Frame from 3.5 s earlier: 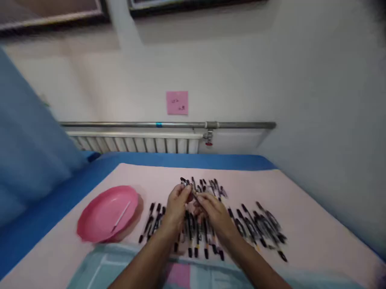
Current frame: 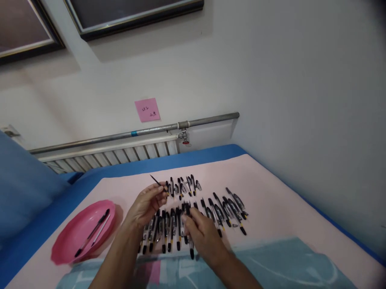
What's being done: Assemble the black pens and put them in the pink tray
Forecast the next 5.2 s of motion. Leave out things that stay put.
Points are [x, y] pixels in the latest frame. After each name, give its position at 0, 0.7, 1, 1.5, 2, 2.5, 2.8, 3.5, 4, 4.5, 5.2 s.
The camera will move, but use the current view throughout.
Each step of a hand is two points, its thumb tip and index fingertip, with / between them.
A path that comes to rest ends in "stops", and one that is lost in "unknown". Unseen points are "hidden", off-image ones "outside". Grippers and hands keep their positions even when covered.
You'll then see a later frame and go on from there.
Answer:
pen barrel with black grip: [189, 224] [179, 222] [179, 223] [179, 223] [179, 224] [179, 224] [179, 224] [181, 224] [180, 224] [179, 222] [177, 226]
thin black ink refill: [159, 184] [160, 196] [161, 195] [160, 196] [160, 196] [161, 196] [160, 196] [160, 196] [159, 196] [152, 194] [153, 195]
left hand: [163, 188]/[164, 183] [163, 198]/[164, 193] [165, 198]/[166, 194] [164, 199]/[164, 194] [164, 198]/[165, 194] [165, 198]/[165, 194] [164, 198]/[165, 194] [165, 198]/[165, 196] [164, 197]/[165, 197] [159, 201]/[163, 196] [161, 201]/[164, 199]
right hand: [184, 215]/[188, 226] [178, 224]/[180, 232] [178, 225]/[183, 233] [177, 227]/[182, 234] [178, 226]/[182, 234] [178, 227]/[181, 235] [178, 226]/[181, 234] [180, 225]/[182, 232] [179, 225]/[181, 234] [177, 224]/[175, 226] [174, 228]/[176, 235]

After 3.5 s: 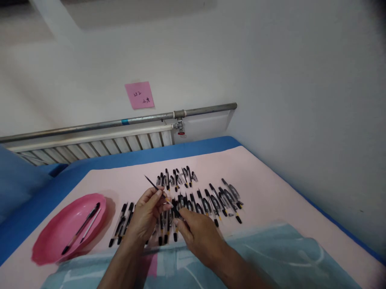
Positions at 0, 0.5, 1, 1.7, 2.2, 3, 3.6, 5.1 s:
thin black ink refill: [157, 189] [157, 190] [151, 188] [153, 189] [154, 188] [150, 187] [150, 187] [156, 189]
left hand: [163, 191]/[163, 188] [162, 191]/[162, 190] [157, 194]/[161, 190] [159, 194]/[162, 193] [159, 195]/[162, 196] [156, 197]/[161, 195] [154, 196]/[160, 192] [159, 199]/[166, 196]
right hand: [179, 219]/[181, 225] [178, 218]/[181, 227] [176, 218]/[174, 220] [173, 222]/[175, 228] [171, 226]/[176, 235] [176, 222]/[171, 225] [176, 219]/[171, 226] [175, 217]/[174, 227]

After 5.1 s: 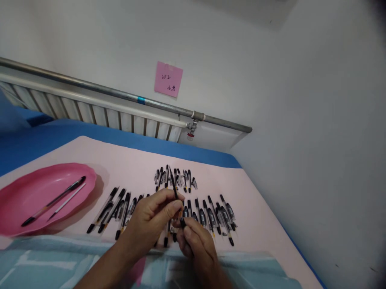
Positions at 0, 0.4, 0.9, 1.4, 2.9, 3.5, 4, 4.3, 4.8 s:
pen barrel with black grip: [183, 226] [198, 227] [203, 221] [205, 221] [186, 219] stops
small pen tip cone: hidden hidden hidden hidden [179, 204] [182, 207] [181, 209] [181, 212] hidden
left hand: [178, 203]/[184, 201] [157, 181]/[162, 180] [151, 180]/[151, 179] [156, 180]/[153, 178] [179, 206]/[179, 198] [183, 207]/[179, 204] [182, 208]/[178, 207] [182, 211]/[179, 210] [183, 209]/[184, 206]
right hand: [185, 226]/[178, 235] [196, 220]/[187, 219] [204, 219]/[192, 217] [206, 222]/[196, 229] [187, 220]/[183, 231] [187, 219]/[180, 225] [184, 219]/[176, 222] [183, 219]/[182, 234] [182, 218]/[180, 233]

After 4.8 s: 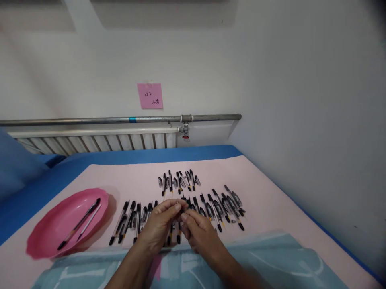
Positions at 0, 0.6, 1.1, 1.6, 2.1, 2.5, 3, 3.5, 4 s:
pen barrel with black grip: [185, 214] [181, 214] [181, 214] [180, 214] [180, 216] [180, 221] [179, 215] [178, 218] [186, 212]
small pen tip cone: hidden hidden hidden hidden hidden [171, 205] [175, 202] [179, 200] [182, 198]
left hand: [181, 204]/[184, 202] [176, 201]/[179, 200] [174, 199]/[177, 198] [173, 198]/[174, 201] [171, 198]/[172, 199] [169, 198]/[168, 193] [169, 198]/[170, 202] [168, 198]/[169, 201] [152, 183]/[153, 184]
right hand: [183, 213]/[184, 227] [179, 219]/[182, 216] [181, 216]/[180, 225] [181, 218]/[181, 221] [182, 217]/[180, 224] [180, 214]/[177, 223] [179, 218]/[180, 218] [178, 220]/[182, 228] [184, 213]/[184, 216]

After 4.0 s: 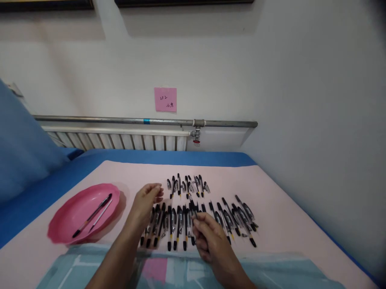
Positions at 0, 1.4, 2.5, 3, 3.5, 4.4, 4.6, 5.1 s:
pen barrel with black grip: [196, 218] [190, 221] [188, 218] [93, 178] [94, 205] [90, 216] stops
small pen tip cone: [192, 203] [181, 209] hidden hidden hidden hidden hidden hidden
clear and black pen cap: [169, 184] [174, 193] [183, 202] [101, 166] [103, 180] [106, 199] stops
pen barrel with black grip: hidden hidden hidden hidden hidden hidden [198, 225] [210, 221]
left hand: [163, 185]/[163, 185] [172, 192]/[174, 190] [190, 208]/[188, 212] [105, 179]/[108, 177] [100, 197]/[98, 200] [169, 187]/[169, 189] [182, 201]/[183, 201] [173, 190]/[171, 190]
right hand: [194, 219]/[193, 222] [189, 223]/[188, 229] [188, 218]/[188, 225] [187, 222]/[186, 220] [185, 229]/[183, 230] [190, 228]/[187, 231] [199, 211]/[194, 213] [207, 204]/[203, 214]

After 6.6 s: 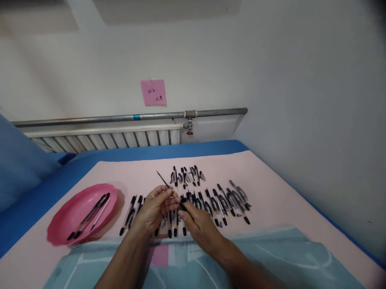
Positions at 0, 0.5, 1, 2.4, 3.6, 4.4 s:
pen barrel with black grip: [185, 210] [184, 211] [185, 209] [201, 204] [187, 207] [187, 207]
left hand: [173, 190]/[170, 189] [173, 190]/[170, 190] [178, 196]/[178, 196] [170, 179]/[171, 180] [182, 196]/[181, 195] [182, 197]/[182, 199]
right hand: [181, 210]/[179, 214] [180, 211]/[176, 212] [182, 209]/[180, 214] [196, 203]/[198, 213] [184, 208]/[185, 215] [183, 207]/[185, 219]

